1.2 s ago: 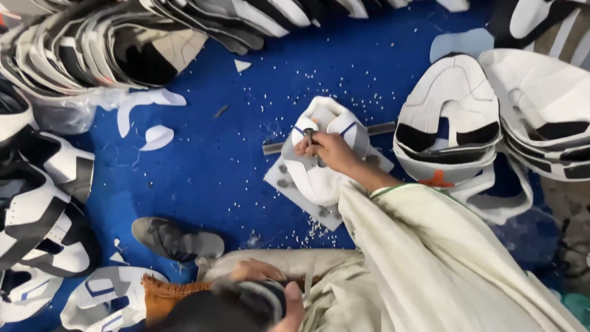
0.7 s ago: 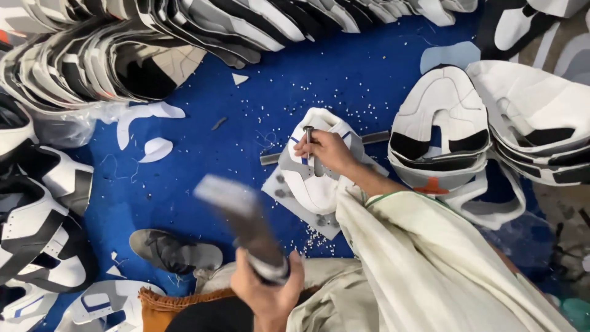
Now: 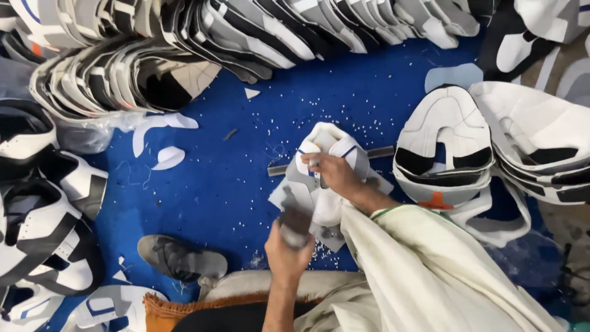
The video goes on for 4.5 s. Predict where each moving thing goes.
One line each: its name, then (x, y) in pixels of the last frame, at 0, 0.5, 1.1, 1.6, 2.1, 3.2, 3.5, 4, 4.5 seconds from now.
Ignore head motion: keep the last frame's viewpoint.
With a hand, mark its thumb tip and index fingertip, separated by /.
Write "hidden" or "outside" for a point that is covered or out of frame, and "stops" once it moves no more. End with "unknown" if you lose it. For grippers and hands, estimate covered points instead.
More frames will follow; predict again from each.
dark metal striking bar: (295, 221) (281, 252) (264, 260) (299, 254) (305, 252) stops
small metal hole punch: (314, 164) (315, 150) (310, 147) (443, 141) (502, 118) hidden hidden hidden hidden
white and grey shoe upper with blue stripes: (326, 174) (326, 174) (326, 174) (326, 174) (352, 145) outside stops
black and white shoe upper: (444, 136) (444, 136) (444, 136) (444, 136) (460, 138) (332, 173) (331, 175) (330, 170) (338, 170)
left hand: (306, 233)/(292, 232) (307, 236)/(283, 227) (300, 235)/(275, 224) (301, 269)/(275, 246) (310, 151)/(294, 140) (318, 216)/(327, 197) (321, 223)/(338, 202) (333, 230)/(335, 205) (314, 184)/(293, 163)
right hand: (315, 158)/(309, 156) (313, 154)/(308, 151) (308, 148)/(306, 145) (435, 145)/(427, 139) (483, 124)/(500, 113) (365, 190)/(348, 174) (362, 208)/(349, 184) (364, 206)/(350, 190) (401, 182)/(396, 166)

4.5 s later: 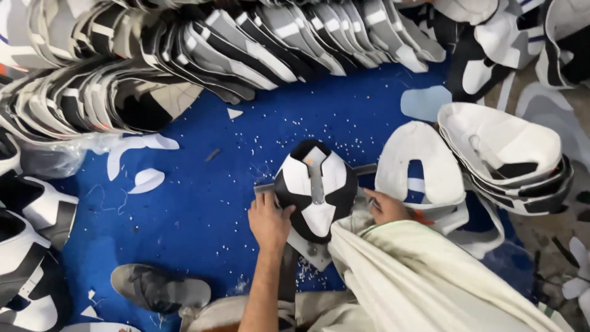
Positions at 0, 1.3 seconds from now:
dark metal striking bar: (289, 274) (256, 320)
left hand: (290, 205)/(268, 185) (307, 285)/(288, 279)
right hand: (373, 197)/(367, 182) (314, 202)/(304, 194)

